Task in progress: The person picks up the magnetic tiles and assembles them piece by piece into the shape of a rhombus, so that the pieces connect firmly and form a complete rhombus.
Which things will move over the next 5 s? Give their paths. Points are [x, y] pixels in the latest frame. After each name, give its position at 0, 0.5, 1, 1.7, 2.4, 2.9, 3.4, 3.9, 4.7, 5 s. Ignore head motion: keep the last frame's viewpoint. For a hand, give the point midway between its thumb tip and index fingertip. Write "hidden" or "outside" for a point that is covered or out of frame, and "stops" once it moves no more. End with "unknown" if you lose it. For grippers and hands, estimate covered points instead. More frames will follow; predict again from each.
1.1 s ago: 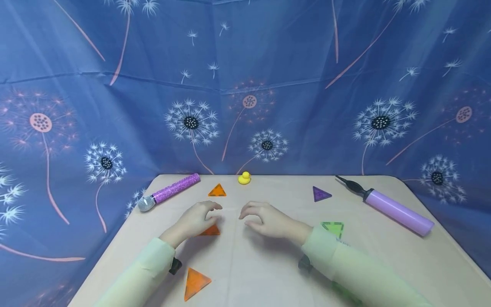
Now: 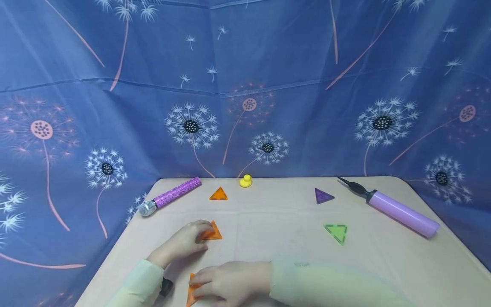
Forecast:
orange triangular magnetic tile: [193, 288] [192, 288] [208, 281] [247, 261] [271, 239] [276, 237] [276, 236] [275, 234] stops
orange triangular magnetic tile: [212, 232] [212, 232] [212, 232] [212, 232] [212, 230] [213, 230] [218, 229] [235, 224] [257, 215] [262, 216]
left hand: [214, 241] [214, 242] [216, 240] [217, 235] [217, 233] [216, 232] [221, 229] [234, 224] [257, 218] [262, 220]
right hand: [204, 305] outside [220, 300] [257, 280] [280, 253] [283, 242] [284, 238] [285, 235] [282, 235] [281, 234]

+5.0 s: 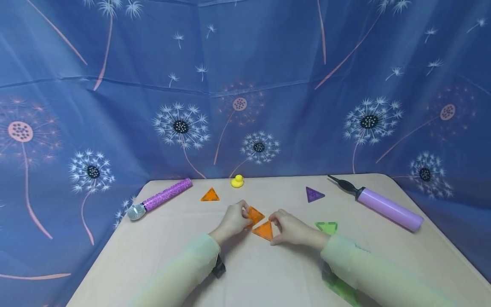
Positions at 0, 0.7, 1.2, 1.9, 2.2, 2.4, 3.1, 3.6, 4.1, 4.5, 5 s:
orange triangular magnetic tile: [210, 195] [210, 195] [210, 195] [209, 194] [213, 196] [214, 198] [223, 220] [229, 228] [228, 228] [229, 228] [235, 227]
left hand: [254, 219] [260, 225] [262, 225] [227, 204] [217, 206] [218, 211] [226, 235] [230, 237] [231, 231] [231, 227] [233, 226]

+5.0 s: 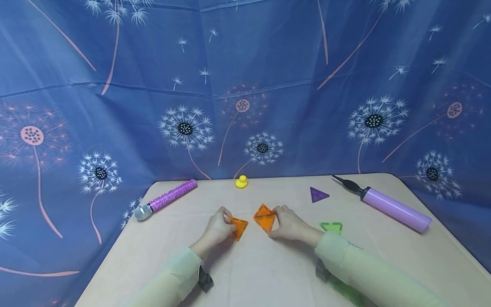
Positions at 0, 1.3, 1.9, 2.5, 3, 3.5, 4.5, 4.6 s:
orange triangular magnetic tile: [266, 223] [268, 223] [267, 224] [267, 225] [263, 226] [242, 231] [238, 232] [238, 232]
orange triangular magnetic tile: [263, 211] [264, 211] [264, 212] [265, 215] [261, 216] [240, 220] stops
orange triangular magnetic tile: [239, 227] [260, 220] [259, 218] [258, 218] [254, 220] [233, 224] stops
left hand: [236, 226] [263, 224] [265, 219] [268, 219] [265, 223] [243, 227] stops
right hand: [275, 227] [276, 227] [276, 227] [277, 227] [282, 225] [290, 225] [334, 237] [334, 239]

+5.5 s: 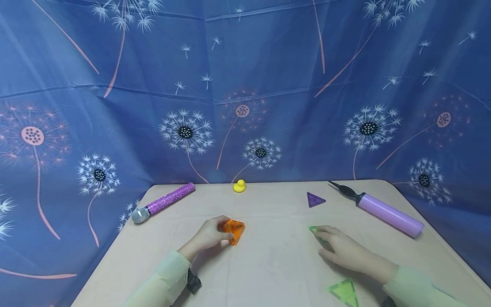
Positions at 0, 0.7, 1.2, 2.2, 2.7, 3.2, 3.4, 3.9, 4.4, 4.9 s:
green triangular magnetic tile: [317, 232] [286, 230] [279, 230] [284, 232] [286, 233] [286, 232] [284, 233] [279, 237] stops
green triangular magnetic tile: [345, 292] [345, 292] [345, 292] [345, 292] [345, 292] [345, 291] [339, 283] [325, 263] [309, 243] [301, 230]
left hand: [238, 232] [237, 233] [236, 233] [251, 265] [288, 246] [291, 250] [288, 251] [283, 257] [281, 259] [280, 260]
right hand: [322, 243] [292, 245] [285, 244] [322, 257] [339, 284] [346, 299] [343, 291] [327, 268] [309, 247] [300, 234]

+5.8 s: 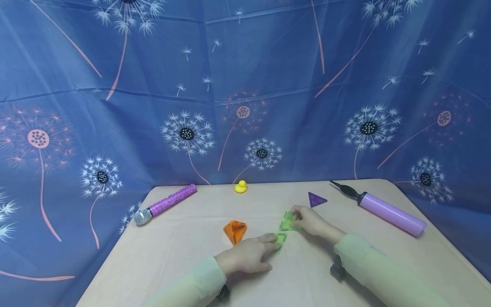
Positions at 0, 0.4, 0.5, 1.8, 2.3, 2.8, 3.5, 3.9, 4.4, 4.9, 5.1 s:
green triangular magnetic tile: [288, 223] [280, 224] stops
purple triangular magnetic tile: [316, 200] [316, 200] [316, 200] [316, 200] [318, 198] [318, 198] [316, 210] [314, 219] [311, 228] [311, 231] [311, 232]
right hand: [294, 223] [286, 224] [284, 226] [292, 225] [307, 209] [311, 206] [312, 221] [310, 234] [309, 245] [310, 232] [312, 233]

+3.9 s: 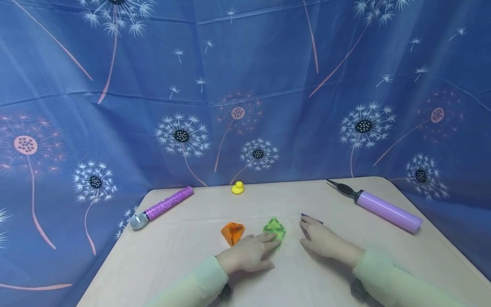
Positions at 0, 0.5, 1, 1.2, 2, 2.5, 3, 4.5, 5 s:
purple triangular magnetic tile: [311, 218] [308, 228] [308, 231] [308, 232] [302, 230] [297, 237] [293, 239] [282, 236] [282, 237]
right hand: [307, 234] [306, 245] [308, 231] [309, 233] [311, 228] [305, 239] [301, 241] [280, 227] [280, 229]

